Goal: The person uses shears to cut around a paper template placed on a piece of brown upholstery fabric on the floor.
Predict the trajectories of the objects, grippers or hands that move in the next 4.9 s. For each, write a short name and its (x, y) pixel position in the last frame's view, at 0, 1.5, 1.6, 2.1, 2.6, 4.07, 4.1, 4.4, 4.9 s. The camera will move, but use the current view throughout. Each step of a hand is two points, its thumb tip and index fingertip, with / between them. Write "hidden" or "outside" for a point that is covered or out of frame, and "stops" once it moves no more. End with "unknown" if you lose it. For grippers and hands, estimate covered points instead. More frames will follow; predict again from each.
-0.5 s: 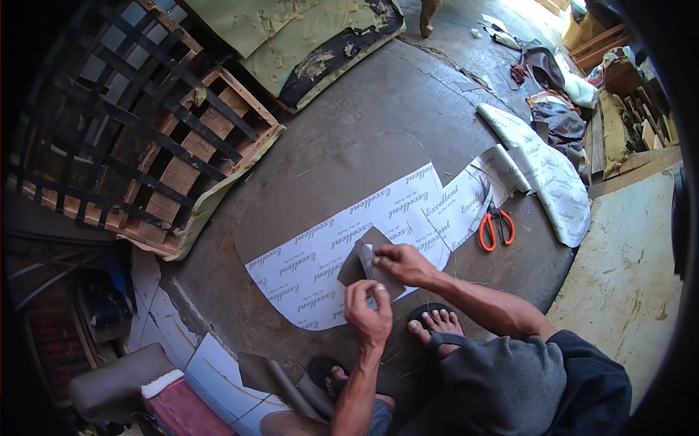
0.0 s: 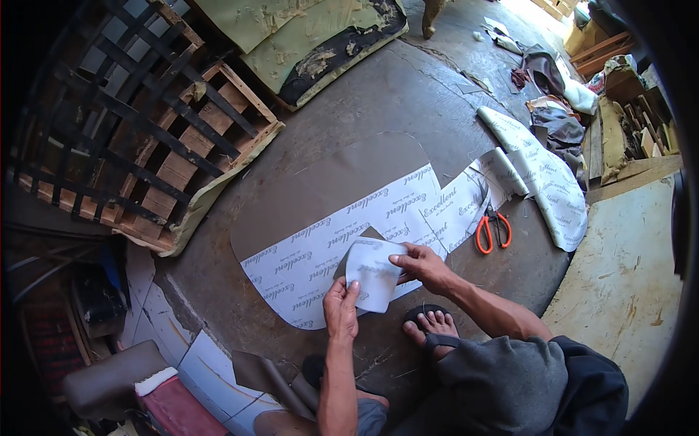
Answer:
small brown fabric piece with white printed backing: (371, 272) (366, 263) stops
orange-handled shears: (490, 219) (490, 219) (490, 219) (490, 219) (490, 219) (486, 213) (485, 214) (488, 218) (425, 296)
left hand: (357, 280)/(357, 273) (349, 279)/(349, 283) (348, 279)/(347, 284) (349, 280)/(347, 285) (348, 279)/(344, 285) (372, 273)/(365, 267) (377, 271)/(372, 263) (388, 268)/(384, 257) (388, 269)/(383, 257)
right hand: (393, 252)/(386, 252) (381, 242)/(383, 236) (381, 240)/(384, 234) (383, 241)/(389, 233) (390, 231)/(392, 227) (472, 225)/(480, 215) (480, 225)/(490, 214) (486, 229)/(497, 226) (422, 301)/(437, 302)

